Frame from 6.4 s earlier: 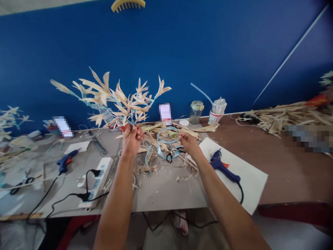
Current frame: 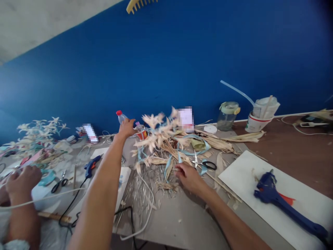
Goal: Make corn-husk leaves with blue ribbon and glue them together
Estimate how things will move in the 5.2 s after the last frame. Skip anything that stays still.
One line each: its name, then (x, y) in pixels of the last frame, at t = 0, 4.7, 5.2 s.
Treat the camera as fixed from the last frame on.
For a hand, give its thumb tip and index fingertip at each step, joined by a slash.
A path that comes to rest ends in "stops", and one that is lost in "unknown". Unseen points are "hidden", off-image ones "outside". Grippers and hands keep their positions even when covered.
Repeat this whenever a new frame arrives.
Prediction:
small corn-husk flower sprig with blue stem: hidden (113, 123) (148, 109)
left hand: (139, 129)/(135, 121) (129, 127)/(130, 126) (140, 128)/(139, 129)

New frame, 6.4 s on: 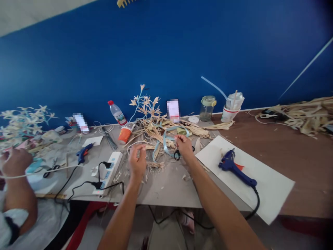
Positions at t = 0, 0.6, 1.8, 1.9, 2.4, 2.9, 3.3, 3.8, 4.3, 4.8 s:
left hand: (143, 148)/(144, 146) (160, 154)/(161, 153) (157, 149)/(159, 147) (155, 149)/(157, 146) (150, 149)/(151, 145) (164, 153)/(164, 152) (162, 151)/(162, 152) (158, 144)/(159, 141) (157, 143)/(158, 144) (156, 143)/(157, 144)
right hand: (175, 138)/(174, 138) (170, 143)/(168, 142) (168, 144)/(166, 143) (166, 147)/(164, 145) (169, 150)/(169, 151) (169, 149)/(168, 146) (175, 141)/(175, 136) (172, 142)/(170, 138) (167, 148)/(168, 143) (182, 137)/(179, 135)

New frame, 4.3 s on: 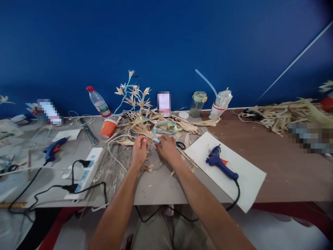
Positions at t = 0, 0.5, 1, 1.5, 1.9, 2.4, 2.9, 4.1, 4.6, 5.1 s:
light blue ribbon: (158, 132) (153, 134) stops
left hand: (146, 139)/(147, 140) (144, 139)/(145, 140) (145, 140)/(146, 140) (145, 140)/(147, 141) (147, 141)/(149, 141) (153, 145)/(155, 145) (155, 145)/(156, 145) (148, 140)/(146, 143) (149, 140)/(148, 143) (157, 144)/(155, 144)
right hand: (156, 144)/(157, 139) (172, 133)/(169, 131) (168, 133)/(166, 136) (171, 138)/(166, 138) (166, 134)/(164, 135) (165, 131)/(164, 133) (168, 154)/(165, 155) (155, 147)/(153, 145) (158, 144)/(159, 148) (160, 141)/(161, 145)

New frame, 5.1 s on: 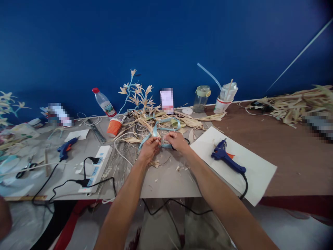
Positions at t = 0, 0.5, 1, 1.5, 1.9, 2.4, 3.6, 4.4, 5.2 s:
left hand: (161, 139)/(159, 140) (161, 140)/(160, 143) (166, 144)/(163, 147) (164, 143)/(161, 146) (159, 138)/(157, 142) (163, 141)/(162, 144) (162, 140)/(161, 143) (164, 142)/(162, 145) (164, 142)/(162, 142)
right hand: (164, 137)/(165, 140) (168, 131)/(169, 135) (171, 129)/(171, 134) (186, 124)/(183, 129) (168, 128)/(166, 136) (163, 138)/(160, 138) (160, 139)/(159, 140) (163, 137)/(165, 141) (164, 136)/(168, 140)

